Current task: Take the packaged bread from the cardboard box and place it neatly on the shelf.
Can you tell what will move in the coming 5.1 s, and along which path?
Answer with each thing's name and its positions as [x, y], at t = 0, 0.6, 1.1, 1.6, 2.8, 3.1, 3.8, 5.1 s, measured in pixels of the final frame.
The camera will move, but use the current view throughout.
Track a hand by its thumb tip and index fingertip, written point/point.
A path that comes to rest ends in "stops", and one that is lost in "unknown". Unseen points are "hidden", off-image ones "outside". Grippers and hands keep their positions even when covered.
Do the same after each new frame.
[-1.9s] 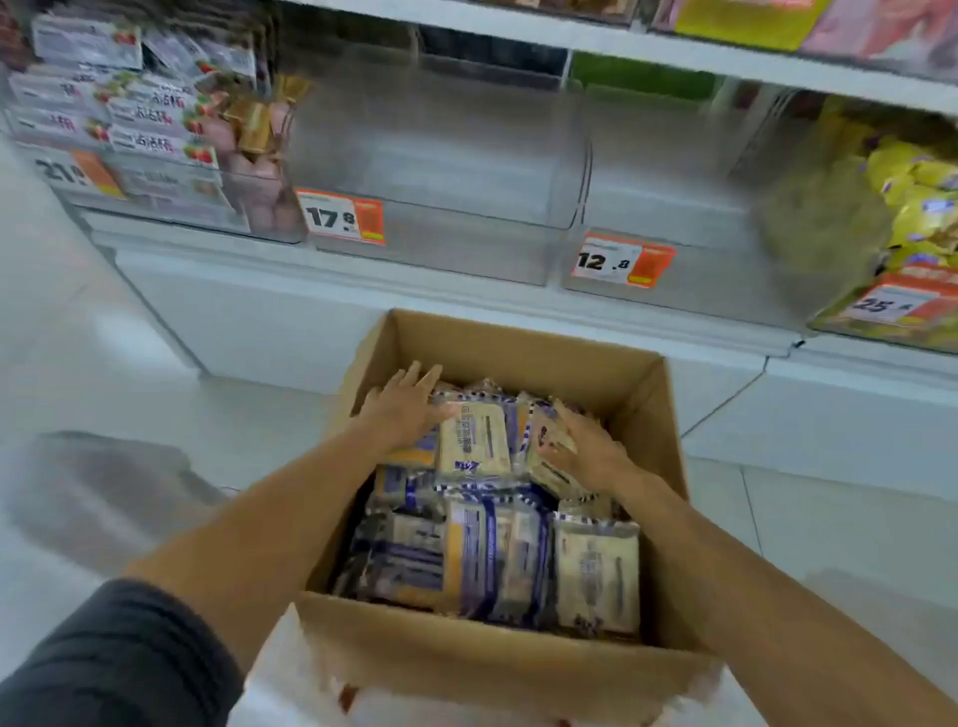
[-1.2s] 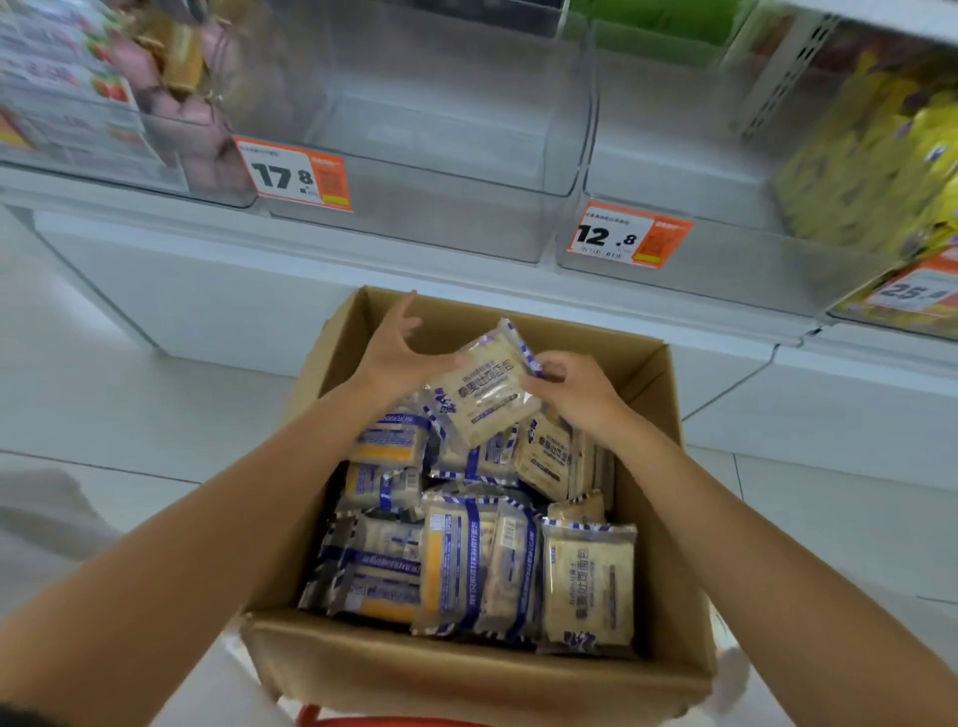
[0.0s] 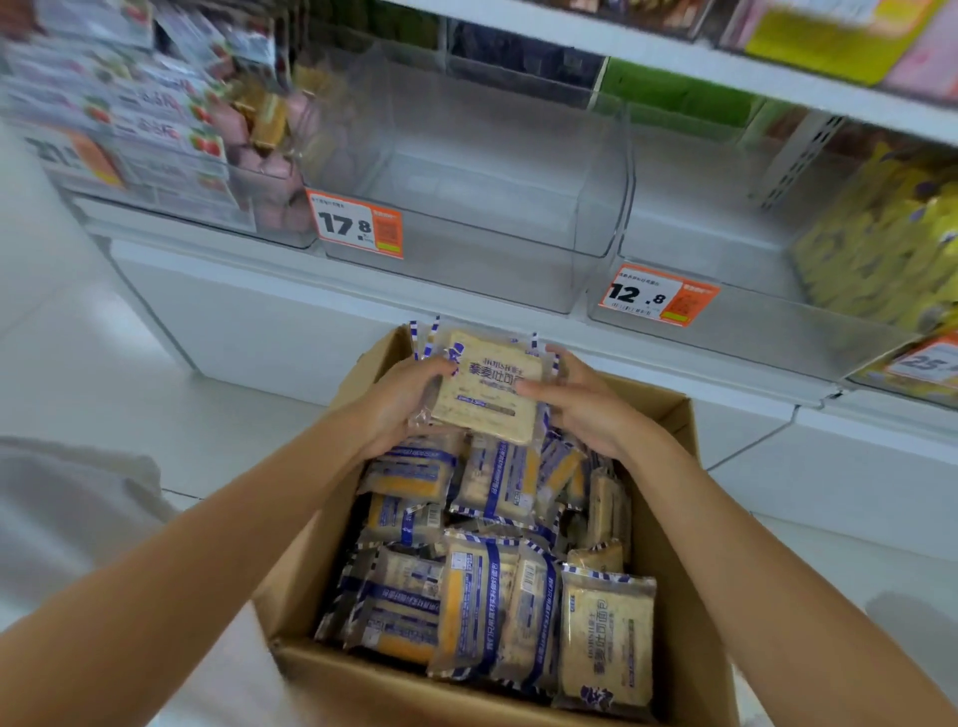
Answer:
bread packet with blue trim: [473, 381] [436, 152] hidden hidden hidden hidden hidden hidden
bread packet with blue trim: [489, 387] [457, 116] [431, 137] [423, 138] [437, 139] stops
bread packet with blue trim: [498, 478] [498, 478] [498, 478] [498, 478] [498, 478] [487, 483] [526, 413] [485, 377]
bread packet with blue trim: hidden hidden hidden hidden hidden hidden [530, 482] [492, 394]
left hand: [457, 369]/[474, 376] [344, 100]/[330, 109] [328, 109]/[332, 112] [330, 108]/[332, 114] [473, 422]/[469, 413] [488, 461]/[485, 439] [489, 410]/[497, 408] [473, 350]/[476, 357]
right hand: [509, 394]/[527, 356] [465, 142]/[473, 144] [442, 168]/[458, 153] [439, 174]/[432, 109] [564, 455]/[566, 439] [514, 449]/[515, 434] [553, 428]/[557, 413] [485, 391]/[507, 314]

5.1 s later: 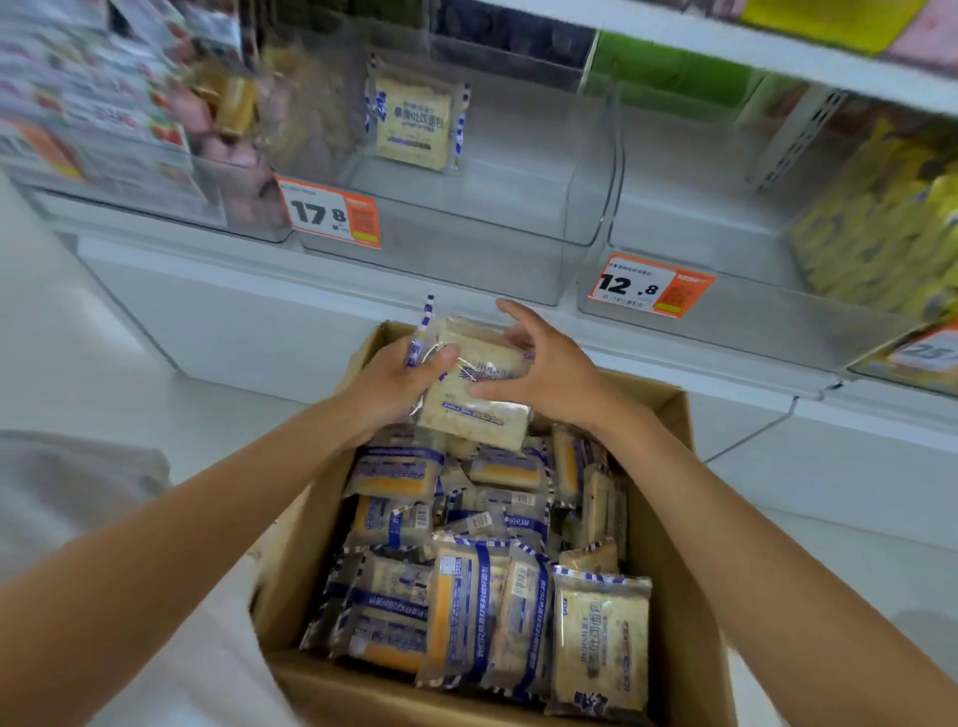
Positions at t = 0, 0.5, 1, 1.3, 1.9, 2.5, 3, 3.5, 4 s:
bread packet with blue trim: [470, 375] [393, 117] hidden hidden hidden hidden hidden hidden hidden
bread packet with blue trim: [477, 393] [423, 119] [408, 148] stops
bread packet with blue trim: [397, 468] [397, 468] [397, 468] [397, 468] [397, 468] [435, 445] [475, 423] [407, 444] [403, 448]
bread packet with blue trim: [465, 612] [465, 612] [465, 612] [465, 612] [465, 612] [465, 612] [465, 612] [465, 612] [499, 491]
left hand: [456, 346]/[460, 353] [293, 57]/[300, 80] [302, 92]/[294, 80] [305, 91]/[295, 80] [411, 229]/[404, 219] [440, 476]/[438, 431] [449, 367]/[457, 399] [384, 426]/[400, 420] [385, 431]/[401, 430]
right hand: [469, 390]/[492, 308] [420, 125]/[454, 73] [409, 147]/[418, 93] [390, 172]/[389, 82] [482, 249]/[476, 248] [539, 471]/[530, 452] [514, 407]/[514, 409] [477, 525]/[478, 492] [499, 453]/[517, 448]

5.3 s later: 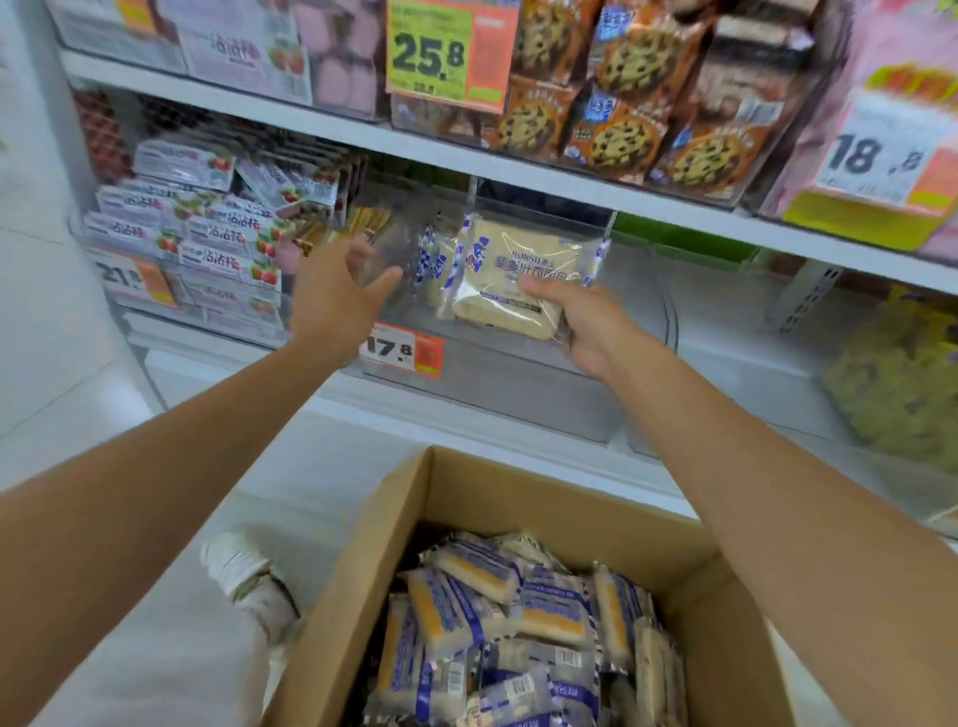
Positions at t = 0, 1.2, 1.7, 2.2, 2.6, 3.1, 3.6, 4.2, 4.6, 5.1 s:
bread packet with blue trim: [522, 277] [455, 304] [455, 304] [455, 304] [455, 304] [455, 304] [455, 304] [455, 304] hidden hidden
bread packet with blue trim: [476, 567] [476, 567] [494, 579] [558, 568] [467, 568] [454, 562] [480, 563] [505, 549] [475, 352] [454, 312]
bread packet with blue trim: [552, 607] [552, 607] [552, 607] [552, 607] [552, 607] [536, 601] [560, 585] [525, 567] [488, 368] [455, 342]
left hand: [396, 265]/[372, 257] [422, 322]/[408, 311] [464, 557]/[451, 548] [512, 559]/[459, 511] [456, 557]/[454, 550] [445, 550]/[446, 540] [471, 551]/[472, 540] [522, 544]/[504, 521] [457, 339]/[430, 317] [399, 289]/[385, 250]
right hand: [502, 283]/[531, 281] [515, 325]/[528, 295] [532, 599]/[527, 570] [604, 539]/[583, 540] [573, 609]/[565, 582] [549, 614]/[546, 583] [580, 565]/[565, 568] [538, 501]/[533, 484] [503, 353]/[530, 336] [456, 341]/[496, 309]

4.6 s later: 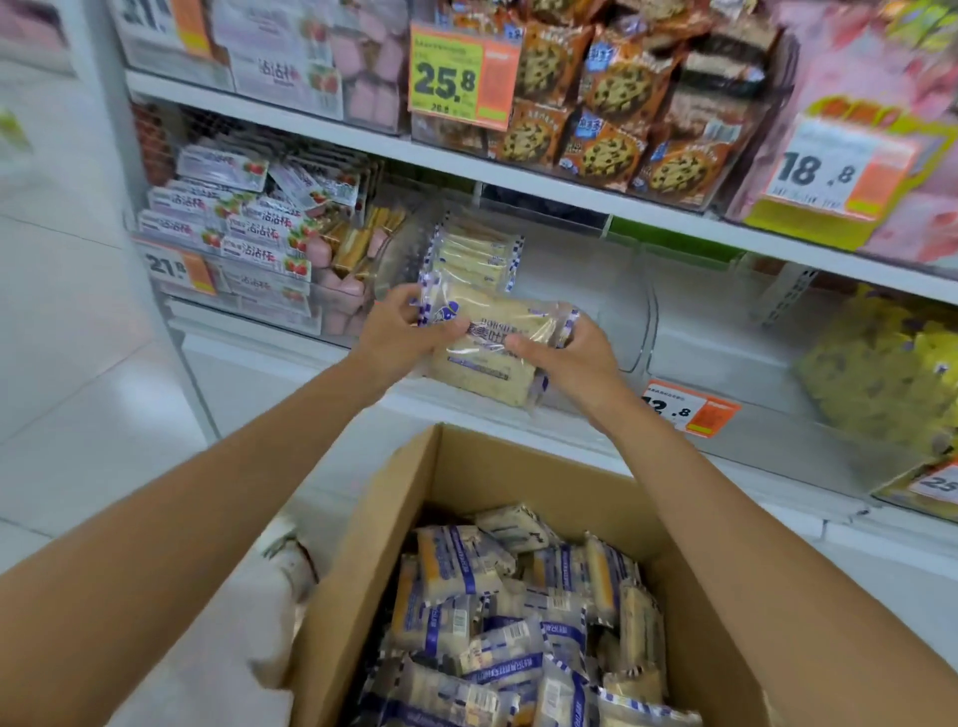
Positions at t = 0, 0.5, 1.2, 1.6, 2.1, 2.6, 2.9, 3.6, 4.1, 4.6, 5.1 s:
bread packet with blue trim: [482, 333] [461, 302] hidden hidden hidden hidden hidden hidden hidden hidden hidden
bread packet with blue trim: [493, 348] [461, 329] [450, 307] [444, 300] [452, 303] [461, 310] stops
bread packet with blue trim: [460, 559] [460, 559] [460, 559] [460, 559] [460, 559] [460, 559] [460, 559] [460, 559] [458, 556] [532, 501] [531, 546]
left hand: [467, 323]/[443, 305] [414, 282]/[401, 247] [409, 279]/[403, 261] [407, 278]/[404, 259] [431, 308]/[451, 268] [433, 302]/[445, 263] [432, 300]/[446, 264] [522, 450]/[508, 434] [475, 601]/[483, 564] [510, 476]/[521, 485] [562, 518]/[544, 475]
right hand: [505, 335]/[528, 322] [463, 329]/[499, 301] [447, 331]/[440, 272] [441, 330]/[438, 260] [446, 335]/[446, 263] [472, 327]/[475, 269] [472, 332]/[475, 268] [554, 475]/[553, 465] [571, 584]/[565, 569] [572, 517]/[582, 494] [567, 522]/[566, 511]

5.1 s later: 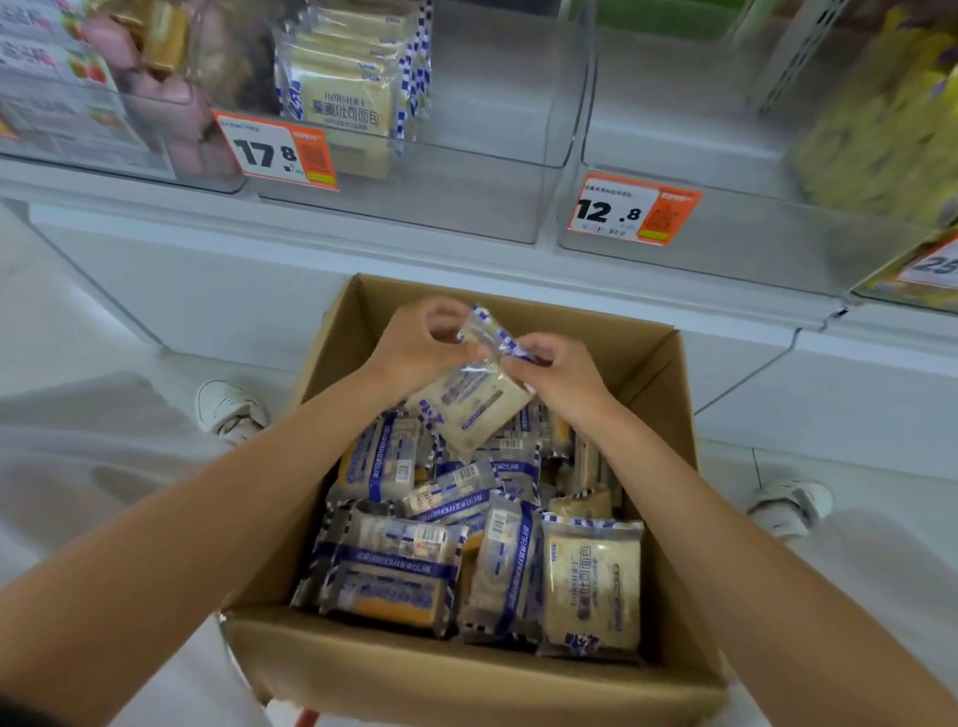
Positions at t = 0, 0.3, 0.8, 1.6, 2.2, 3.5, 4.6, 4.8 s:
bread packet with blue trim: [473, 393] [471, 377] [410, 382] [434, 322] outside [314, 75] [315, 86] [315, 86]
bread packet with blue trim: [501, 462] [501, 462] [497, 455] [449, 327] [310, 34] [308, 108] [310, 120] [310, 120]
left hand: [490, 356]/[472, 314] [453, 395]/[450, 387] [408, 399]/[401, 375] [433, 349]/[436, 331] [300, 58]/outside [261, 79]/[264, 72] [435, 426]/[430, 401] [423, 499]/[433, 442]
right hand: [498, 361]/[498, 350] [521, 383]/[514, 380] [508, 435]/[506, 438] [465, 349]/[484, 318] [358, 71]/[387, 24] [336, 106]/[365, 99] [543, 410]/[533, 405] [546, 422]/[535, 416]

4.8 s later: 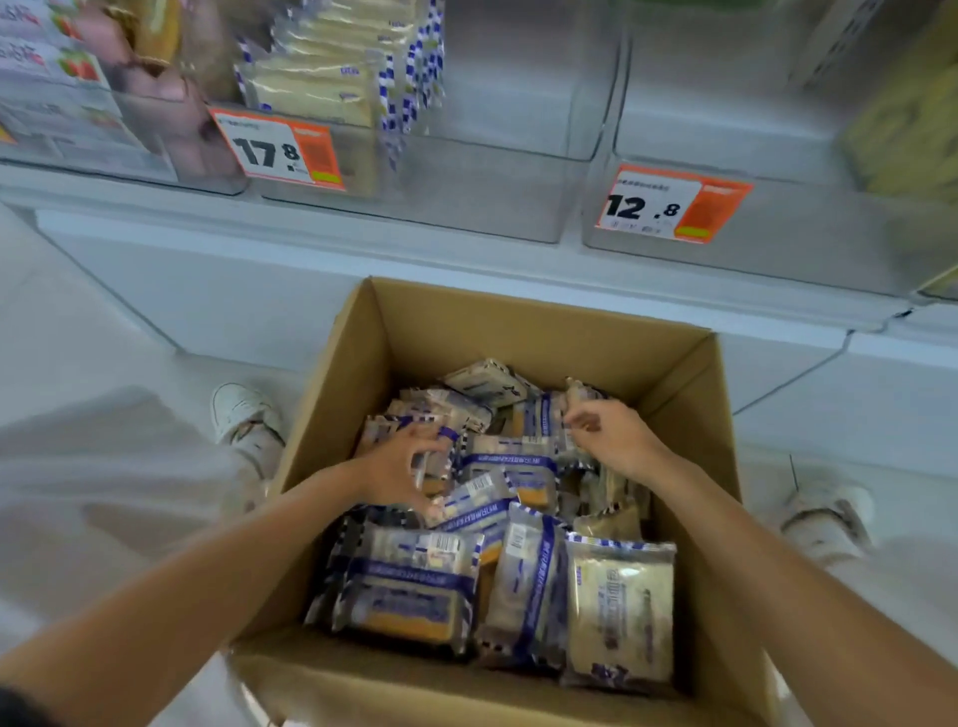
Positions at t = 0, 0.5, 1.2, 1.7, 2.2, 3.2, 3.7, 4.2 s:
bread packet with blue trim: [407, 457] [463, 433] [480, 385] [472, 442] [420, 414] [426, 354] [309, 48] [269, 37]
bread packet with blue trim: [509, 468] [509, 468] [509, 468] [505, 467] [501, 467] [447, 352] [317, 63] [371, 26]
left hand: [439, 512]/[450, 450] [432, 380]/[465, 362] [475, 438]/[474, 405] [459, 419]/[463, 427] [408, 413]/[418, 400] [425, 345]/[436, 343] [280, 43]/[261, 27] [258, 11]/outside
right hand: [569, 432]/[557, 424] [490, 399]/[515, 374] [513, 390]/[510, 371] [501, 384]/[493, 375] [510, 451]/[543, 428] [455, 333]/[495, 306] [322, 63]/[381, 46] [408, 48]/[418, 17]

